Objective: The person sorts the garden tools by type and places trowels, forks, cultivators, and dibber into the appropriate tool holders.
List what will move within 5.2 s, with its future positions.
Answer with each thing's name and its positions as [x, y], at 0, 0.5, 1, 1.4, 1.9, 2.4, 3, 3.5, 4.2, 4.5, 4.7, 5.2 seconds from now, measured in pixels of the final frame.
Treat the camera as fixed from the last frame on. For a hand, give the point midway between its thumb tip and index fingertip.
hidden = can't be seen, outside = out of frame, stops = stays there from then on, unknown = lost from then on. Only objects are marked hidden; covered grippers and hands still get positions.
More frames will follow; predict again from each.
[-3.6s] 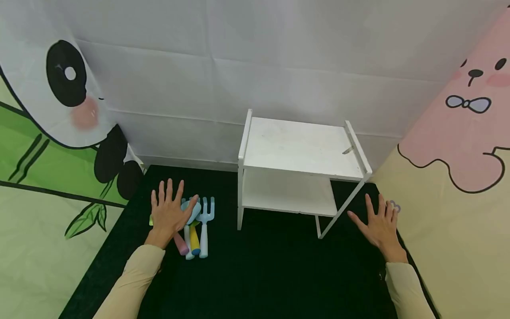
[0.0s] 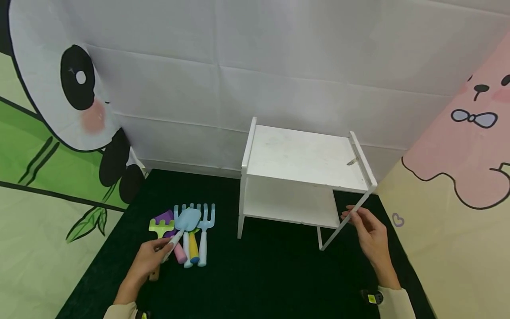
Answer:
light blue toy trowel: [182, 230] [187, 234] [192, 233] [195, 231] [201, 228] [206, 228] [216, 233] [237, 232] [260, 225] [267, 218] [276, 214] [287, 201]
left hand: [167, 239] [169, 241] [175, 244] [178, 244] [184, 246] [188, 251] [195, 258] [210, 260] [233, 254] [242, 247] [249, 241] [266, 225]

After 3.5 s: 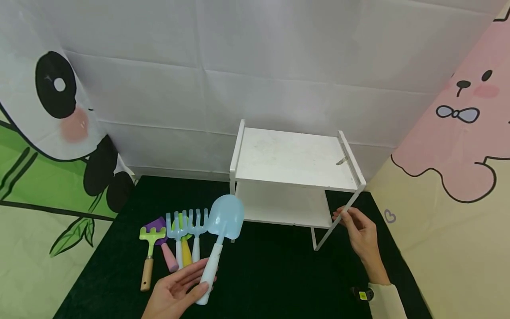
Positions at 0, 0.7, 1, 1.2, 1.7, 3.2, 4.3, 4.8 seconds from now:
light blue toy trowel: [220, 241] [245, 232] [253, 225] [261, 220] [273, 206] [304, 171] [318, 161] [319, 158]
left hand: [202, 266] [224, 259] [233, 252] [240, 246] [256, 229] [294, 187] [313, 168] [317, 165]

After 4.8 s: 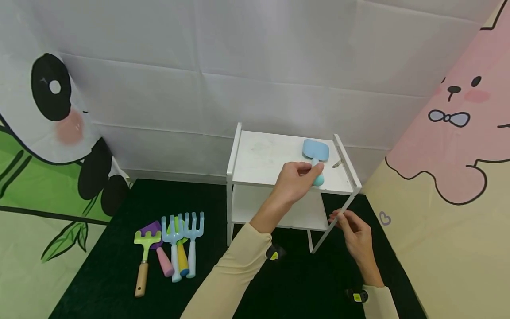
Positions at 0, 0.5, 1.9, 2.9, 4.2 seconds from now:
left hand: [313, 168] [314, 165] [311, 166] [296, 185] [264, 213]

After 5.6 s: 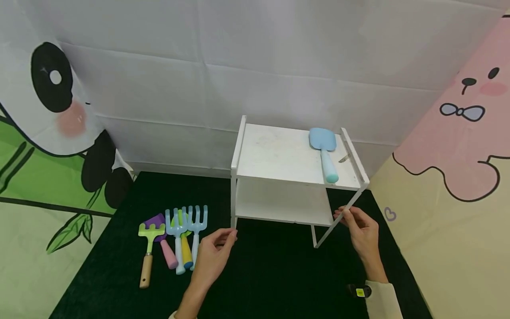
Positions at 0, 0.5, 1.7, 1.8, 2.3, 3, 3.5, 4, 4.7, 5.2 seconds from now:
left hand: [229, 230] [213, 237] [177, 249] [174, 249] [159, 251] [142, 255] [140, 258] [144, 263] [148, 264] [152, 265]

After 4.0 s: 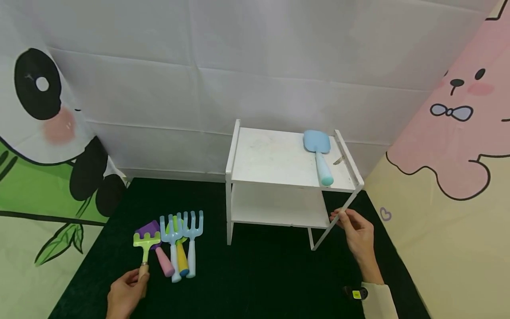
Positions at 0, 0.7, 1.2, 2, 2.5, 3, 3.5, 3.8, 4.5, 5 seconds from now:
green rake with wooden handle: [145, 260] [148, 262] [151, 261] [166, 263] [180, 265] [194, 266] [211, 264] [223, 262] [243, 251] [252, 242]
left hand: [138, 271] [143, 272] [147, 273] [161, 272] [174, 272] [186, 274] [202, 272] [214, 269] [233, 259] [242, 250]

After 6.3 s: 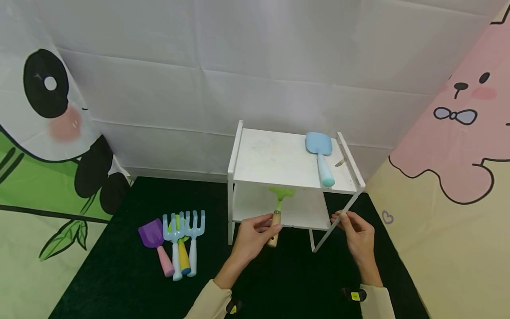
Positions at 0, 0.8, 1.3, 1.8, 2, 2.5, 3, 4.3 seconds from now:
green rake with wooden handle: [277, 211] [294, 200] [303, 197] [305, 197] [306, 197] stops
left hand: [270, 220] [288, 206] [297, 204] [302, 204] [302, 203] [300, 201] [298, 203] [281, 216]

